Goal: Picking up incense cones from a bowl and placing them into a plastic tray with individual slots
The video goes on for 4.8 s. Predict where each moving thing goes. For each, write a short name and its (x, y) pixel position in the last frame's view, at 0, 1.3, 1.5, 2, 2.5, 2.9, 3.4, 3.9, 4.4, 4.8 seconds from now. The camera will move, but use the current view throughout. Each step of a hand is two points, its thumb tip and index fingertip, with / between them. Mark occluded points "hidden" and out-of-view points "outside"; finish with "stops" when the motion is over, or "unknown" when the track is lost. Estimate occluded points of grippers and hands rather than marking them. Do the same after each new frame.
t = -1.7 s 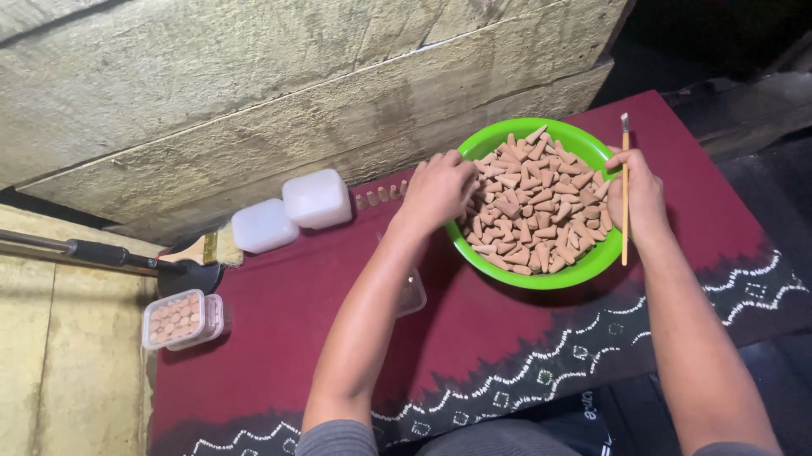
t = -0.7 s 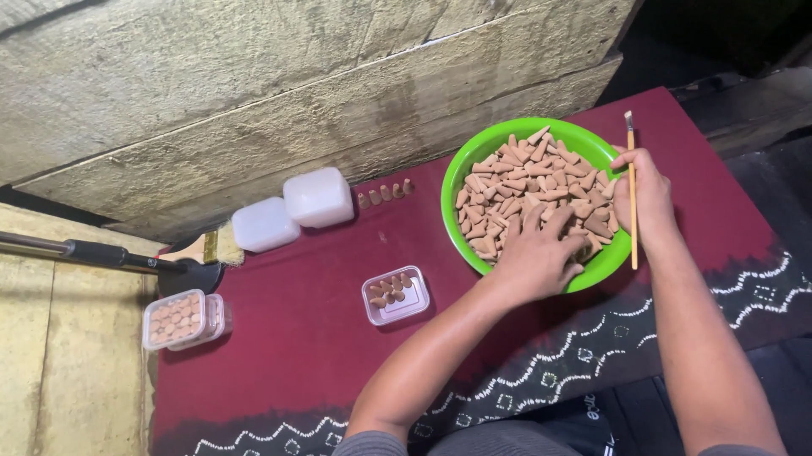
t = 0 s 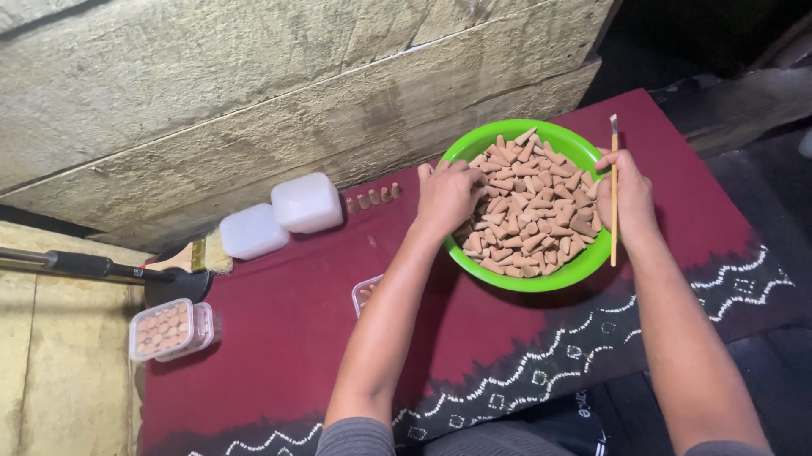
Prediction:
thin wooden paintbrush: (614, 191) (615, 192) (614, 192) (612, 192) (612, 191) (611, 191) (629, 171) (519, 270) (438, 290) (444, 286)
green bowl of incense cones: (528, 205) (524, 205) (523, 207) (522, 204) (521, 205) (519, 204) (541, 190) (535, 195) stops
tan incense cone: hidden hidden hidden hidden hidden (517, 166) (419, 193) (346, 238) (357, 242) (358, 235)
left hand: (482, 193)/(481, 187) (592, 269)/(590, 238) (563, 246)/(573, 218) (499, 194)/(497, 178) (531, 205)/(532, 187) (518, 172)/(521, 169) (417, 196)/(420, 202) (342, 239)/(343, 228) (354, 242)/(356, 227) (360, 240)/(354, 222)
right hand: (613, 180)/(603, 168) (617, 185)/(600, 168) (615, 183)/(599, 169) (611, 180)/(602, 168) (610, 179)/(601, 169) (601, 179)/(599, 169) (622, 163)/(617, 151) (475, 238)/(457, 229) (404, 264)/(397, 259) (407, 262)/(402, 256)

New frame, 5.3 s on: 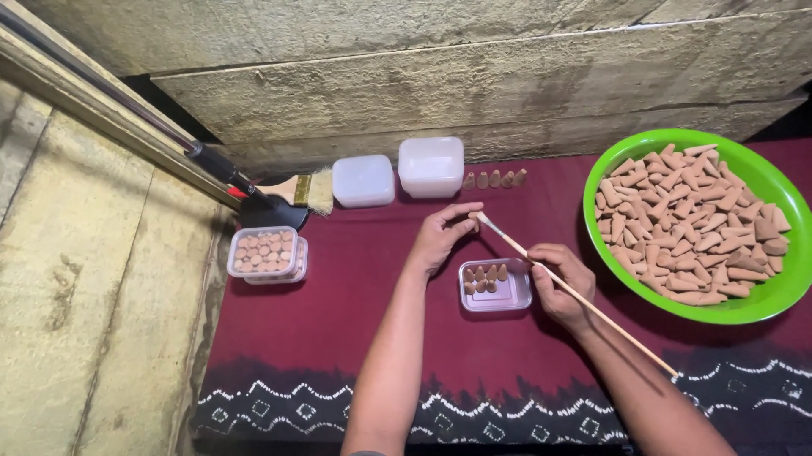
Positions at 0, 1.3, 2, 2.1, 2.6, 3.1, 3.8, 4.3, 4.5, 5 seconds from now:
right hand: (535, 262)/(530, 254) (531, 267)/(525, 263) (529, 268)/(521, 264) (530, 268)/(523, 261) (524, 269)/(520, 264) (530, 268)/(525, 263) (531, 267)/(525, 262) (521, 272)/(516, 267) (529, 271)/(524, 265) (521, 271)/(515, 267)

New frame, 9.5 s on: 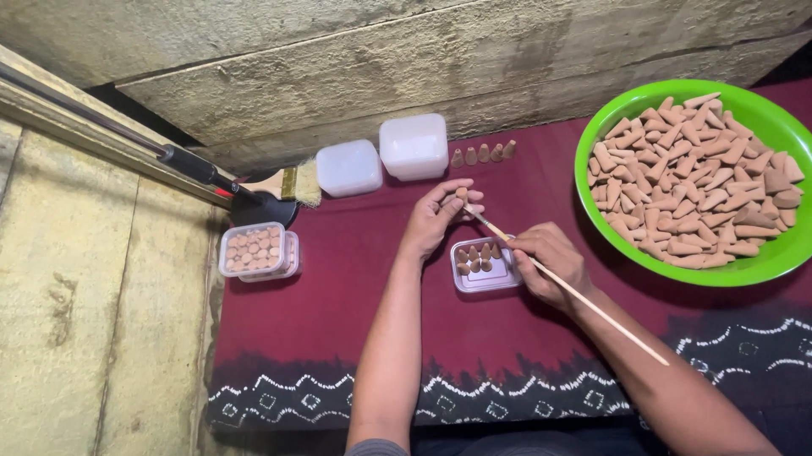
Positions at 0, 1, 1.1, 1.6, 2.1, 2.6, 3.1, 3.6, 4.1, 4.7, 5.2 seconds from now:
thin wooden paintbrush: (566, 285) (579, 283) (582, 279) (590, 277) (601, 266) (584, 268) (579, 247) (581, 241) (582, 240) (583, 239) (566, 248)
tan incense cone: (462, 193) (466, 195) (463, 195) (465, 202) (466, 205) (458, 197) (471, 205) (501, 244) hidden hidden (498, 266)
left hand: (463, 198)/(470, 179) (465, 202)/(466, 184) (465, 202)/(467, 185) (467, 205)/(473, 192) (468, 207)/(474, 194) (462, 203)/(464, 186) (471, 207)/(473, 194) (491, 239)/(491, 231) (499, 262)/(491, 254) (497, 265)/(490, 254) (480, 225)/(464, 232)
right hand: (513, 249)/(508, 245) (531, 246)/(523, 241) (537, 244)/(529, 238) (539, 236)/(529, 237) (546, 227)/(535, 231) (541, 229)/(532, 229) (537, 215)/(528, 215) (539, 212)/(529, 212) (539, 212)/(528, 212) (540, 212)/(530, 211) (532, 216)/(519, 212)

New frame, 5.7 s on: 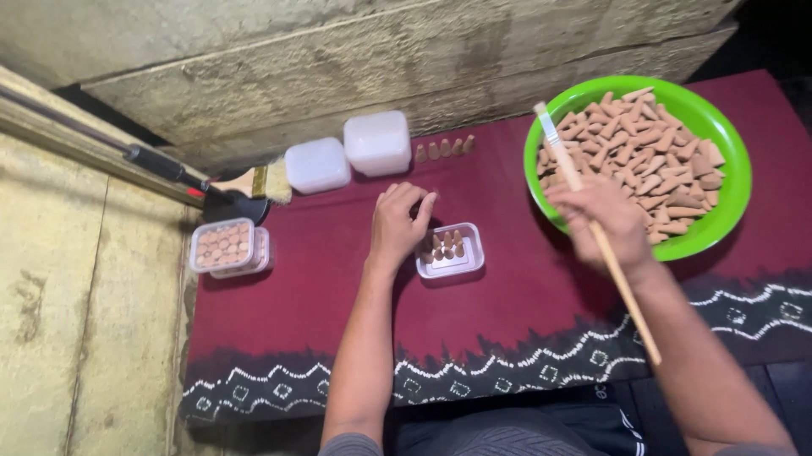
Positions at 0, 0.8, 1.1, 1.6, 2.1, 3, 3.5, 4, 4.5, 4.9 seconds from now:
thin wooden paintbrush: (598, 233) (717, 132) (710, 133) (711, 130) (708, 134) (707, 138) (702, 137) stops
green bowl of incense cones: (637, 168) (617, 177) (620, 179) (618, 180) (608, 185) (607, 183) (602, 183) (603, 184) (604, 184) (601, 190)
left hand: (434, 196)/(427, 204) (541, 108)/(550, 97) (585, 119)/(581, 98) (610, 131)/(601, 108) (654, 231)/(655, 187) (609, 158)/(604, 134) (603, 143)/(605, 135) (622, 200)/(640, 158) (649, 182)/(650, 135) (651, 237)/(647, 209)
right hand: (561, 204)/(551, 202) (713, 115)/(701, 107) (706, 118)/(697, 108) (709, 117)/(697, 110) (704, 119)/(691, 112) (706, 123)/(691, 116) (701, 123)/(689, 113) (701, 122)/(687, 113) (706, 122)/(689, 115) (699, 123)/(683, 117)

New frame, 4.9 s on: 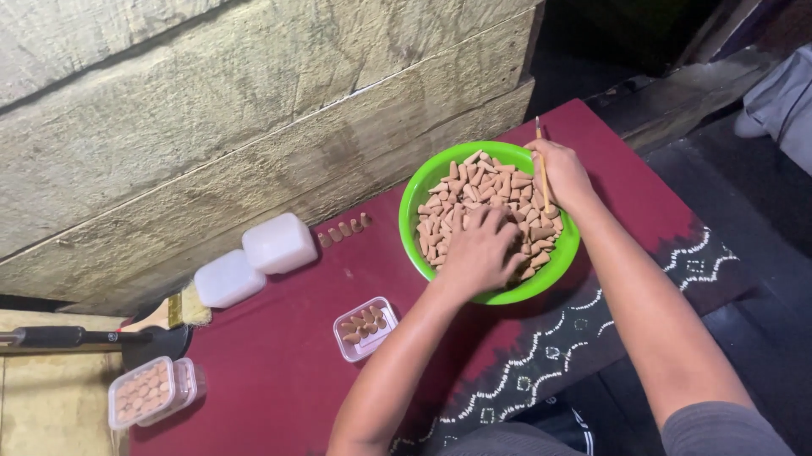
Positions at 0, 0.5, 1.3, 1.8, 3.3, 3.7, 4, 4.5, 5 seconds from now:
thin wooden paintbrush: (542, 163) (548, 165) (545, 165) (546, 166) (549, 166) (544, 165) (545, 164) (562, 157) (572, 176)
green bowl of incense cones: (488, 222) (488, 220) (487, 221) (488, 220) (488, 221) (487, 223) (488, 223) (501, 206) (489, 208)
tan incense cone: hidden hidden hidden hidden hidden hidden hidden (458, 224) (328, 260)
left hand: (523, 260)/(513, 237) (499, 266)/(520, 236) (481, 224)/(459, 195) (532, 264)/(525, 235) (520, 199)/(518, 170) (479, 226)/(472, 209) (521, 261)/(521, 237) (453, 225)/(446, 215) (329, 265)/(324, 262)
right hand: (536, 152)/(524, 149) (538, 152)/(527, 148) (539, 153)/(526, 149) (538, 154)/(527, 150) (541, 154)/(529, 149) (538, 153)/(527, 150) (537, 153)/(526, 152) (554, 146)/(542, 145) (528, 143)/(517, 136)

